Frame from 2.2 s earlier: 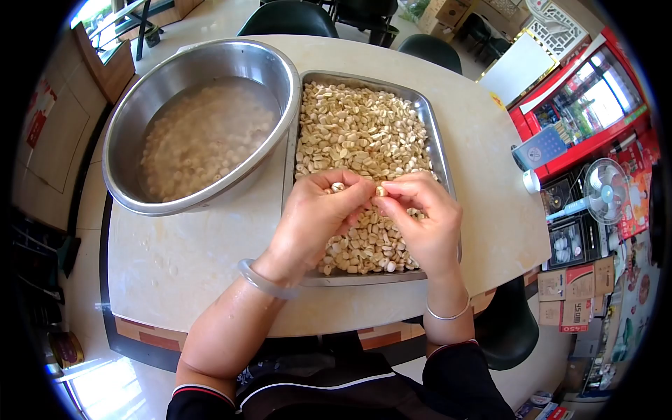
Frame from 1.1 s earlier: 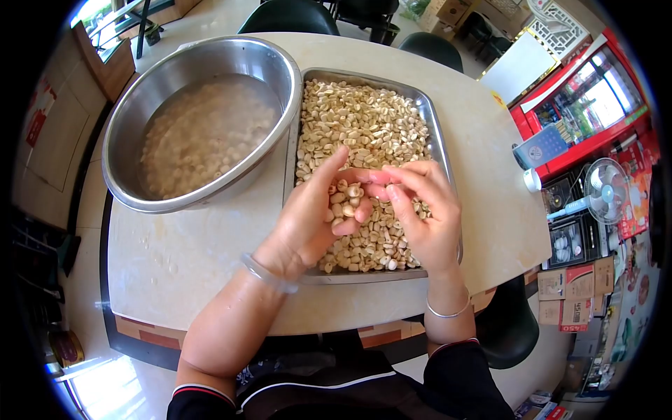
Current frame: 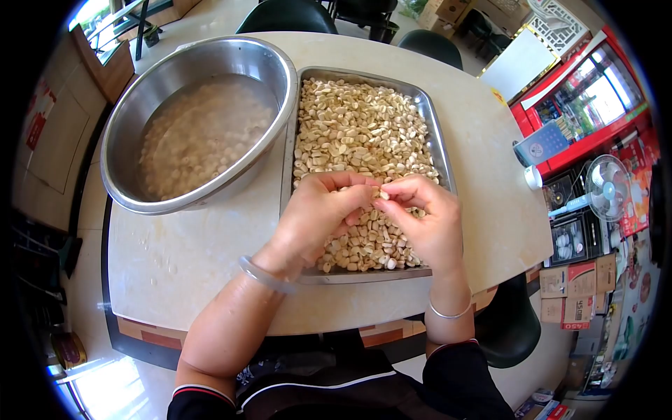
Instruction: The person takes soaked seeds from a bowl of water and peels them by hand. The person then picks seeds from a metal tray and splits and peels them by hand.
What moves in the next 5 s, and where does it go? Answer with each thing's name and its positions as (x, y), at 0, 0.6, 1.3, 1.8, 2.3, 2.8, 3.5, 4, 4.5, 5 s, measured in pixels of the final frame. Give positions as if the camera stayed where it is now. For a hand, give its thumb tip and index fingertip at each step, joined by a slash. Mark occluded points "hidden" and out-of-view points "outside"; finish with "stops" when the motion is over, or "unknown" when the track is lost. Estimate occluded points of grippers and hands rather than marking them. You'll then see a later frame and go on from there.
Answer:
pale lotus seed: hidden hidden hidden hidden hidden (392, 187) (375, 193) (399, 182) (390, 190) hidden
left hand: (373, 188)/(377, 189) (352, 179)/(376, 179) (362, 182)/(380, 191) (380, 187)/(379, 197) (364, 163)/(375, 172) (368, 174)/(386, 184) (369, 195)/(366, 194) (368, 186)/(374, 193) (380, 186)/(380, 199) (341, 147)/(373, 178)
right hand: (384, 198)/(388, 185) (369, 207)/(374, 195) (378, 200)/(382, 185) (384, 200)/(386, 183) (408, 180)/(413, 159) (393, 197)/(395, 183) (384, 202)/(382, 185) (406, 188)/(391, 175) (392, 200)/(383, 175) (372, 206)/(374, 192)

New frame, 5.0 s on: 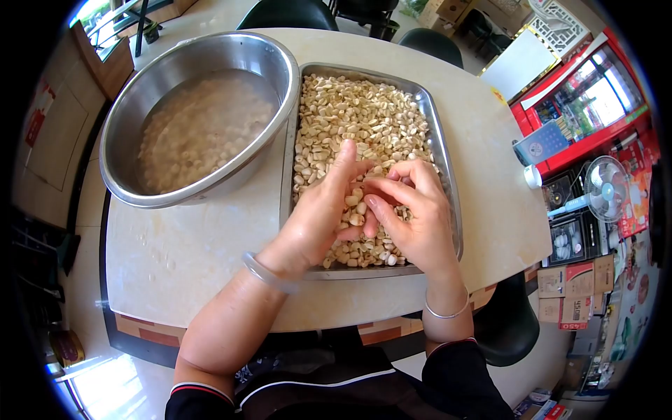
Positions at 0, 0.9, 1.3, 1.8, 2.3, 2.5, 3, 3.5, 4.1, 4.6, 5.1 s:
handful of pale soaked seeds: (355, 207) (360, 223) (360, 218) (359, 212) (358, 205) (358, 209) hidden hidden hidden hidden hidden
pale lotus seed: hidden hidden (393, 178) (389, 173) (379, 172) (381, 175) hidden hidden hidden hidden hidden
pale lotus seed: hidden hidden hidden hidden hidden hidden (407, 180) (396, 187) (392, 182) (405, 199) (407, 193)
left hand: (344, 140)/(374, 174) (359, 148)/(393, 192) (384, 179)/(392, 190) (378, 176)/(390, 186) (366, 176)/(379, 180) (367, 174)/(380, 180) (381, 180)/(388, 182) (382, 181)/(387, 192) (382, 176)/(387, 188) (390, 190)/(393, 198) (385, 181)/(391, 194)
right hand: (374, 201)/(376, 186) (377, 204)/(376, 192) (401, 180)/(394, 173) (395, 185)/(396, 166) (384, 197)/(386, 185) (379, 208)/(383, 198) (405, 191)/(405, 166) (397, 195)/(394, 175) (399, 187)/(404, 175) (396, 200)/(407, 194) (398, 192)/(408, 185)

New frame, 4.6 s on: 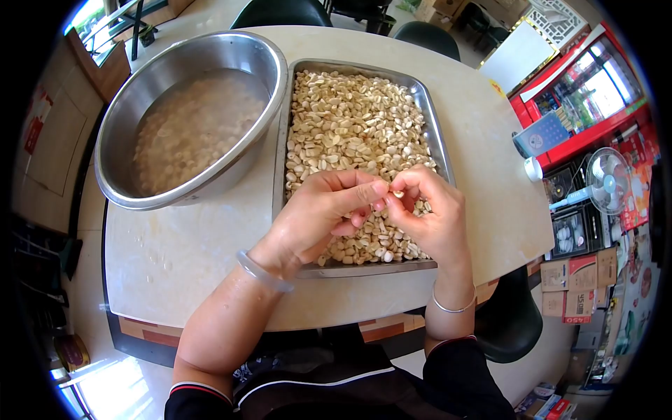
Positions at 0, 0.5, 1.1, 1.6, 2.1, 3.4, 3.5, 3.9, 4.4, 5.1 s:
handful of pale soaked seeds: hidden hidden (352, 211) (350, 213) hidden (356, 226) (352, 218) (349, 211) (346, 202) hidden
pale lotus seed: hidden hidden hidden hidden hidden hidden (362, 199) (397, 181) hidden hidden
left hand: (382, 185)/(385, 193) (376, 176)/(384, 189) (367, 176)/(379, 188) (372, 172)/(382, 188) (375, 180)/(389, 187) (352, 150)/(381, 197) (351, 150)/(380, 190) (371, 171)/(379, 178) (336, 140)/(371, 177) (373, 171)/(383, 187)
right hand: (390, 195)/(400, 189) (392, 186)/(400, 179) (379, 201)/(383, 195) (386, 192)/(387, 178) (393, 183)/(394, 169) (367, 205)/(370, 198) (375, 198)/(377, 191) (397, 182)/(402, 165) (406, 174)/(408, 155) (391, 187)/(399, 177)

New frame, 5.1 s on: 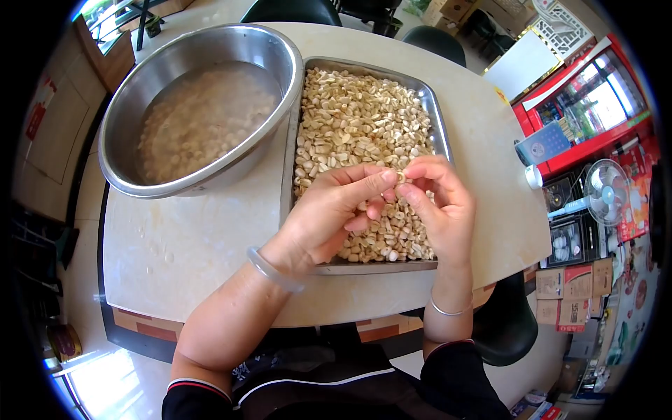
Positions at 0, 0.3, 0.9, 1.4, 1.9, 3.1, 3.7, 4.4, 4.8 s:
pale lotus seed: hidden hidden hidden hidden (399, 180) (388, 188) (396, 185) (404, 183) (396, 186)
left hand: (387, 170)/(394, 186) (388, 174)/(390, 183) (338, 143)/(372, 163) (338, 146)/(378, 165) (381, 166)/(394, 182) (381, 181)/(382, 186) (390, 185)/(387, 182) (364, 174)/(373, 182) (387, 183)/(388, 187)
right hand: (402, 186)/(410, 177) (399, 195)/(406, 165) (385, 201)/(384, 181) (353, 218)/(356, 201) (398, 187)/(415, 166) (391, 195)/(392, 175) (399, 190)/(392, 167) (403, 192)/(407, 175) (398, 191)/(401, 180)

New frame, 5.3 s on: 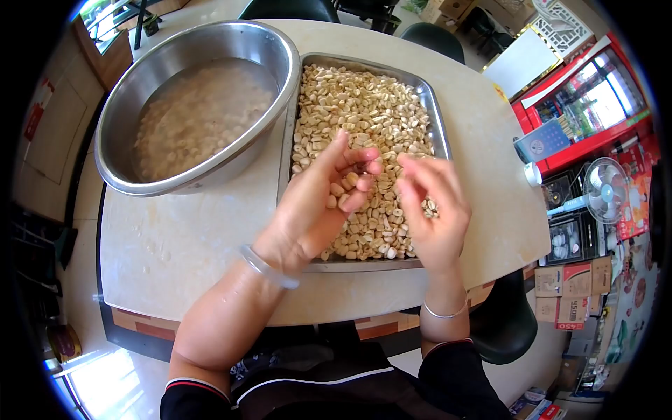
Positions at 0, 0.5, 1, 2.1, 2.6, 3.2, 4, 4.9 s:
handful of pale soaked seeds: (342, 190) (352, 191) hidden (350, 184) (356, 178) hidden hidden (357, 194)
pale lotus seed: hidden hidden hidden (361, 207) (397, 179) (402, 182) (401, 183) hidden
left hand: (341, 132)/(373, 155) (344, 149)/(377, 158) (390, 174)/(394, 184) (337, 133)/(380, 150) (389, 176)/(387, 173) (380, 174)/(382, 181) (390, 174)/(392, 187) (369, 156)/(386, 164)
right hand: (397, 185)/(402, 159) (368, 200)/(369, 177) (399, 184)/(407, 150) (363, 211)/(365, 192) (400, 185)/(401, 166) (405, 189)/(400, 170) (399, 190)/(404, 173) (388, 194)/(397, 176)

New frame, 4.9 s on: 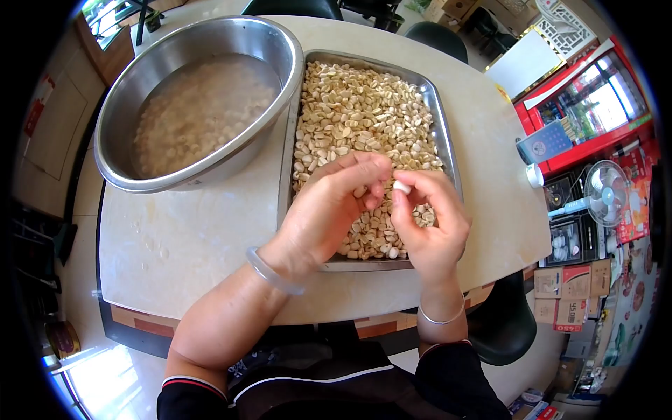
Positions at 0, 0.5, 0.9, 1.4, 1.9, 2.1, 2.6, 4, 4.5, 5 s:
handful of pale soaked seeds: (360, 191) (360, 181) (361, 173) hidden hidden hidden (369, 173) hidden hidden hidden
pale lotus seed: hidden hidden hidden hidden hidden hidden hidden (399, 196) (415, 183) (401, 188)
left hand: (373, 153)/(389, 162) (398, 177)/(400, 188) (351, 119)/(386, 143) (381, 163)/(394, 172) (394, 179)/(397, 187) (392, 181)/(390, 192) (365, 135)/(388, 154) (389, 190)/(385, 196) (394, 181)/(398, 183) (398, 184)/(394, 179)
right hand: (391, 191)/(401, 174) (401, 193)/(405, 169) (419, 180)/(426, 157) (402, 189)/(411, 174) (402, 190)/(408, 172) (398, 192)/(401, 177) (417, 182)/(423, 159) (403, 198)/(407, 185) (417, 195)/(417, 174) (404, 192)/(407, 180)

